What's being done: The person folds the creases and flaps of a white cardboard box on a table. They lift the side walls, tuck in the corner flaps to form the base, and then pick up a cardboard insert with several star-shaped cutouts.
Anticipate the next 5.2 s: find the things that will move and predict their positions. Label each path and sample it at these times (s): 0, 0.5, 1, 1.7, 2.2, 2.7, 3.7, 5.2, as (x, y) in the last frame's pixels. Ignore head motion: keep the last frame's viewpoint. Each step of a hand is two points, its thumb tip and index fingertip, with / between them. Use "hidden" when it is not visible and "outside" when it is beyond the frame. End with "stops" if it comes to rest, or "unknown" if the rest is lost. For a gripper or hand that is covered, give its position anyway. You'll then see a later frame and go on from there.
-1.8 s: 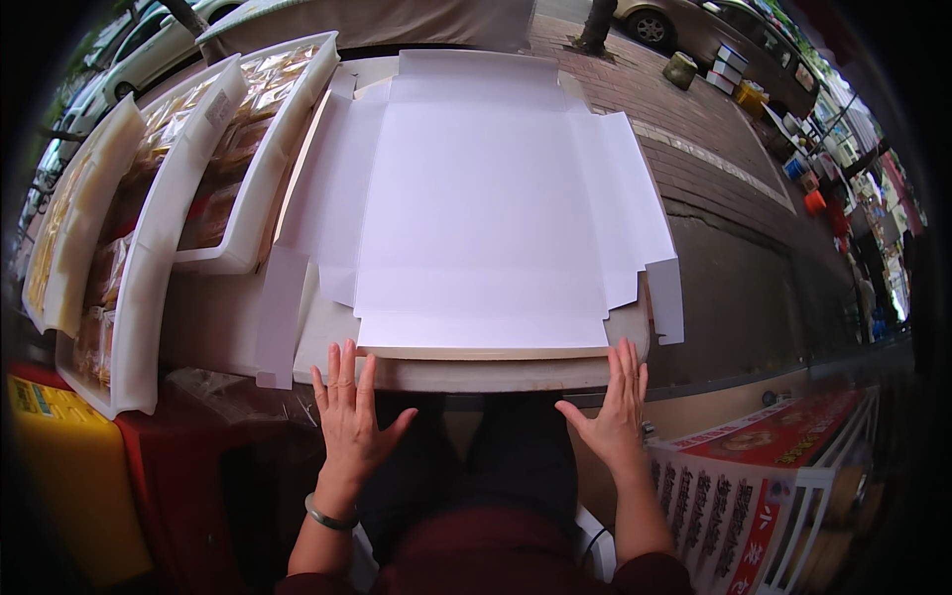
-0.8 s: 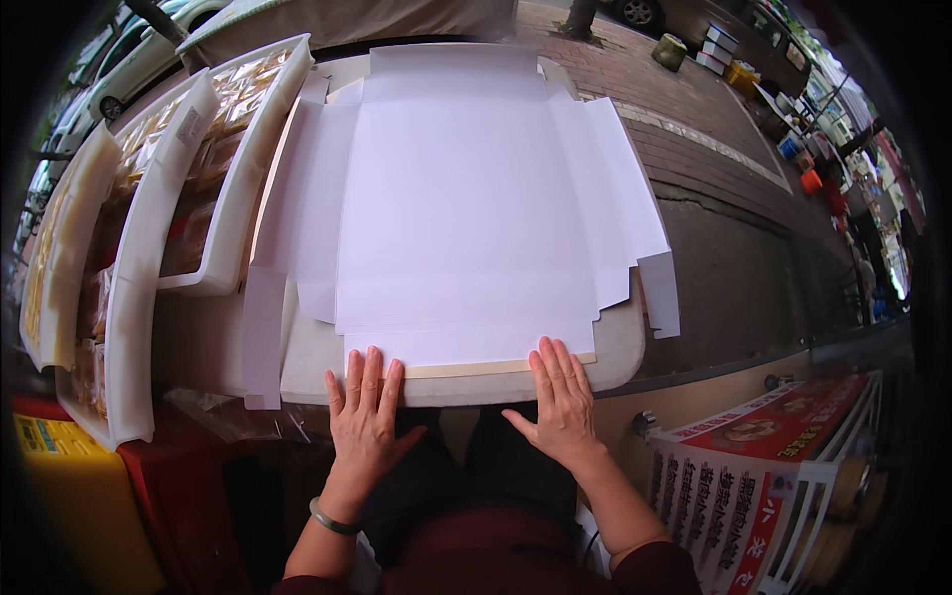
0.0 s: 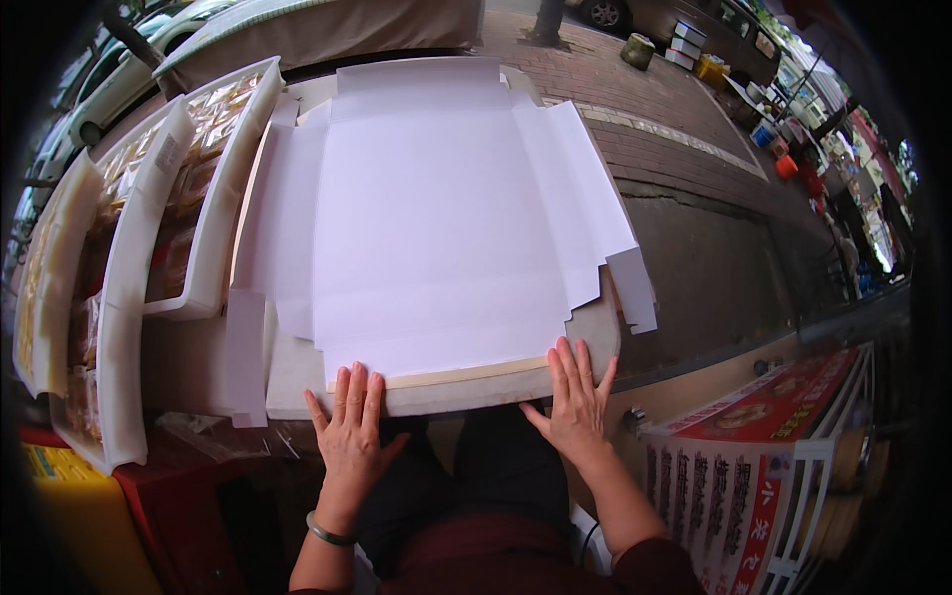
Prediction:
white cardboard box: (431, 213) (424, 209) (427, 210) (409, 196) (404, 199) (413, 217) (444, 233) (448, 245)
left hand: (399, 437)/(376, 374) (429, 438)/(407, 371) (412, 440)/(386, 375) (446, 418)/(430, 355) (402, 413)/(361, 362) (342, 404)/(345, 395) (237, 285)/(223, 265) (318, 270)/(312, 230)
right hand: (524, 408)/(553, 350) (488, 416)/(521, 347) (503, 407)/(528, 353) (459, 396)/(486, 338) (486, 396)/(504, 349) (549, 378)/(554, 376) (638, 232)/(642, 226) (607, 272)/(617, 262)

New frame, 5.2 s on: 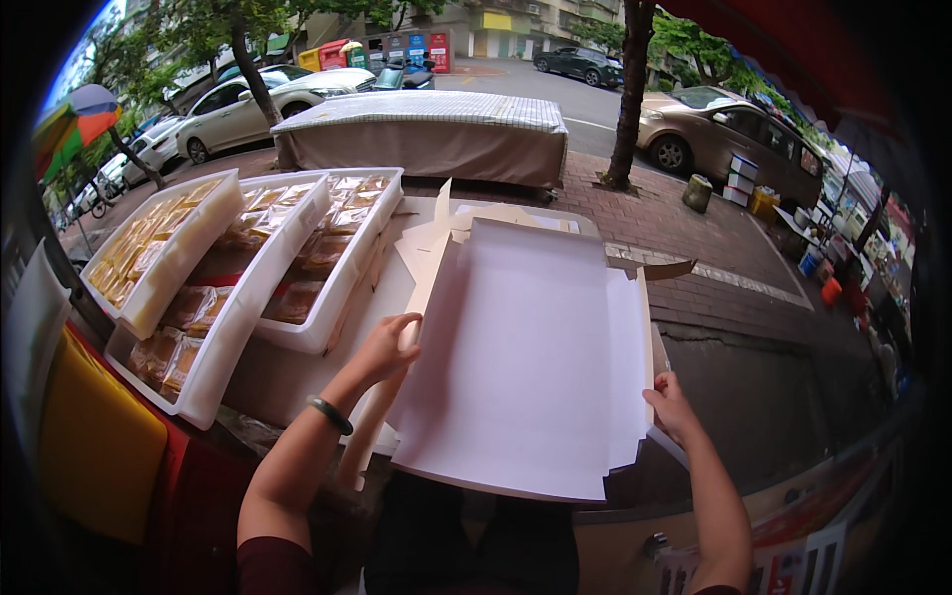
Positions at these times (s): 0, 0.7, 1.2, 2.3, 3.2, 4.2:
white cardboard box: (521, 354) (527, 361) (530, 358) (515, 354) (512, 362) (502, 371)
left hand: (418, 349)/(420, 318) (419, 365)/(436, 331) (422, 370)/(438, 337) (415, 355)/(413, 343) (428, 365)/(426, 351) (390, 399)/(387, 395)
right hand: (643, 392)/(652, 384) (615, 422)/(634, 404) (626, 450)/(633, 410) (605, 392)/(608, 371) (590, 402)/(589, 399) (619, 482)/(606, 426)

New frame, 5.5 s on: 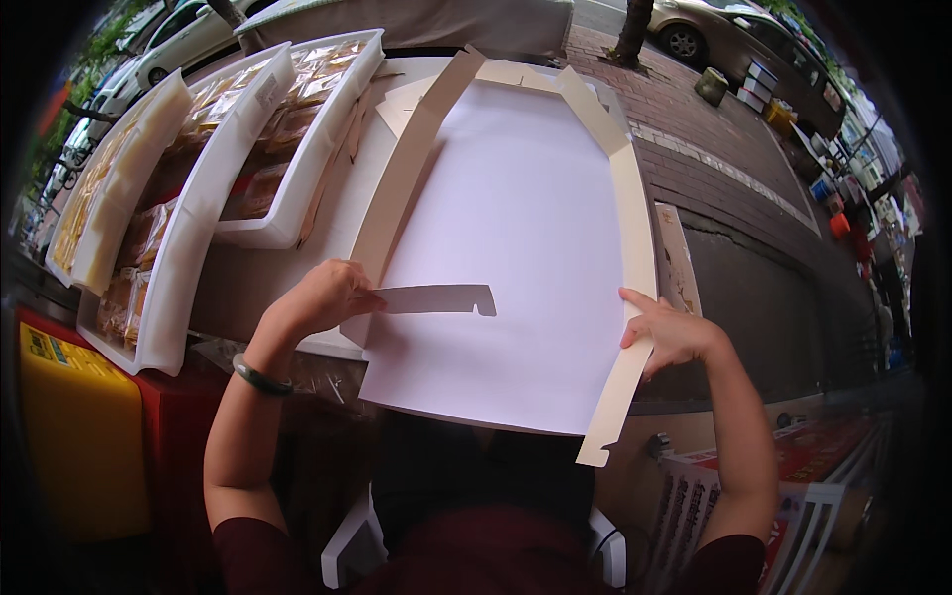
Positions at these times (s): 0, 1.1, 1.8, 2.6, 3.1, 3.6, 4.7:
left hand: (376, 312)/(371, 306) (411, 295)/(392, 293) (434, 293)/(400, 298) (441, 296)/(411, 303) (461, 305)/(499, 270) (466, 306)/(509, 287) (460, 310)/(499, 292)
right hand: (640, 386)/(623, 334) (583, 337)/(599, 332) (579, 333)/(596, 326) (576, 334)/(596, 329) (564, 329)/(593, 322) (529, 315)/(538, 316) (530, 320)/(535, 319)

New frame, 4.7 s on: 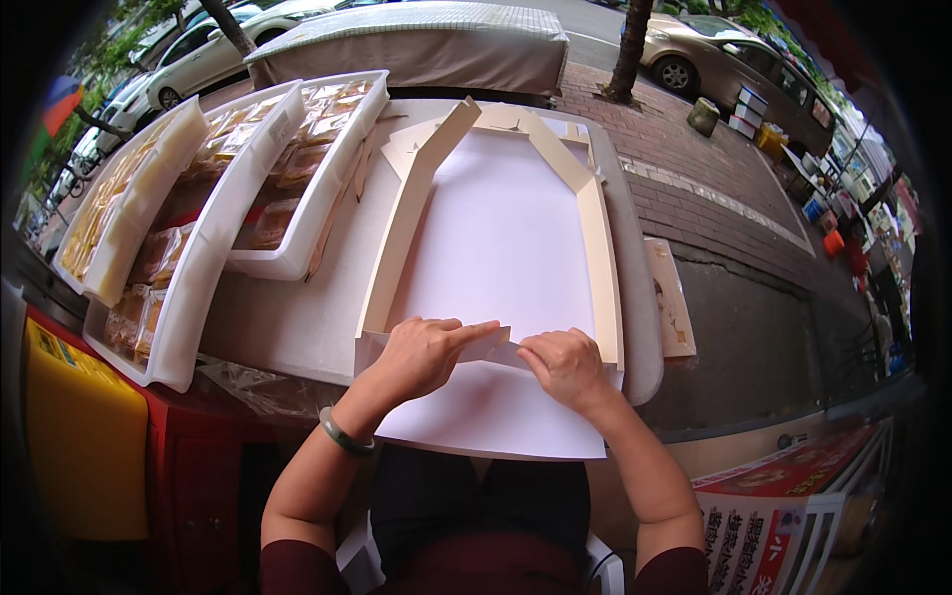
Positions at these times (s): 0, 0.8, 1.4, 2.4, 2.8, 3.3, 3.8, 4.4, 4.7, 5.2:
left hand: (457, 342)/(493, 326) (450, 352)/(488, 339) (443, 351)/(482, 330) (416, 346)/(444, 328) (417, 347)/(448, 334) (410, 352)/(442, 329) (400, 344)/(416, 300) (329, 325)/(352, 309) (333, 335)/(368, 317) (341, 339)/(371, 321)
right hand: (523, 352)/(528, 351) (519, 353)/(521, 351) (524, 352)/(517, 344) (538, 354)/(530, 338) (537, 353)/(508, 338) (552, 369)/(557, 350) outside (691, 508)/(715, 506) (649, 366)/(627, 340) outside

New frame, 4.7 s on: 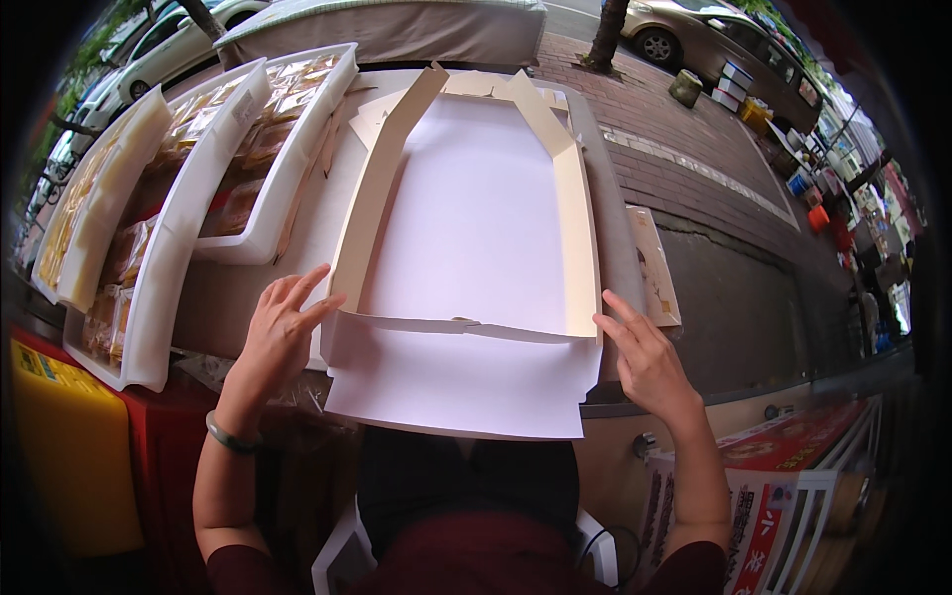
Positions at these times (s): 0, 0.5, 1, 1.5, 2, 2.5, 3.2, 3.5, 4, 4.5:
left hand: (302, 320)/(337, 299) (310, 324)/(340, 303) (317, 314)/(346, 290) (340, 332)/(366, 313) (325, 330)/(372, 316) (313, 336)/(372, 308) (344, 339)/(350, 326) (341, 346)/(326, 342) (322, 358)/(335, 348) (342, 347)/(338, 345)
right hand: (632, 341)/(608, 314) outside (710, 588)/outside (576, 342)/(560, 332) (596, 347)/(557, 338) (601, 355)/(556, 337) (583, 372)/(586, 357) (589, 366)/(597, 365) (612, 379)/(594, 367) (593, 373)/(591, 352)

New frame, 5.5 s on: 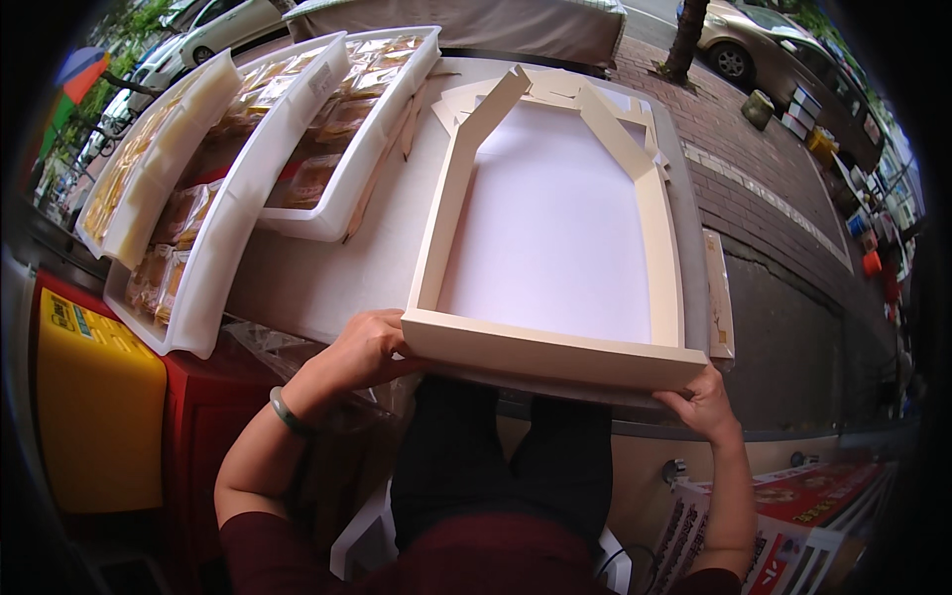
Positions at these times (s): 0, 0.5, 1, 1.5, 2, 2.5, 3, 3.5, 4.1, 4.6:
left hand: (420, 361)/(421, 351) (429, 363)/(430, 341) (441, 361)/(435, 349) (440, 352)/(436, 336) (441, 346)/(404, 277) (431, 347)/(433, 319) (475, 339)/(471, 326) (477, 379)/(475, 336) (462, 376)/(473, 344) (463, 371)/(468, 366)
right hand: (654, 399)/(657, 382) (642, 398)/(651, 366) (659, 389)/(666, 334) (651, 370)/(651, 357) (646, 369)/(689, 315) (653, 366)/(659, 351) (601, 368)/(623, 347) (597, 396)/(610, 354) (607, 386)/(611, 364) (608, 392)/(607, 378)

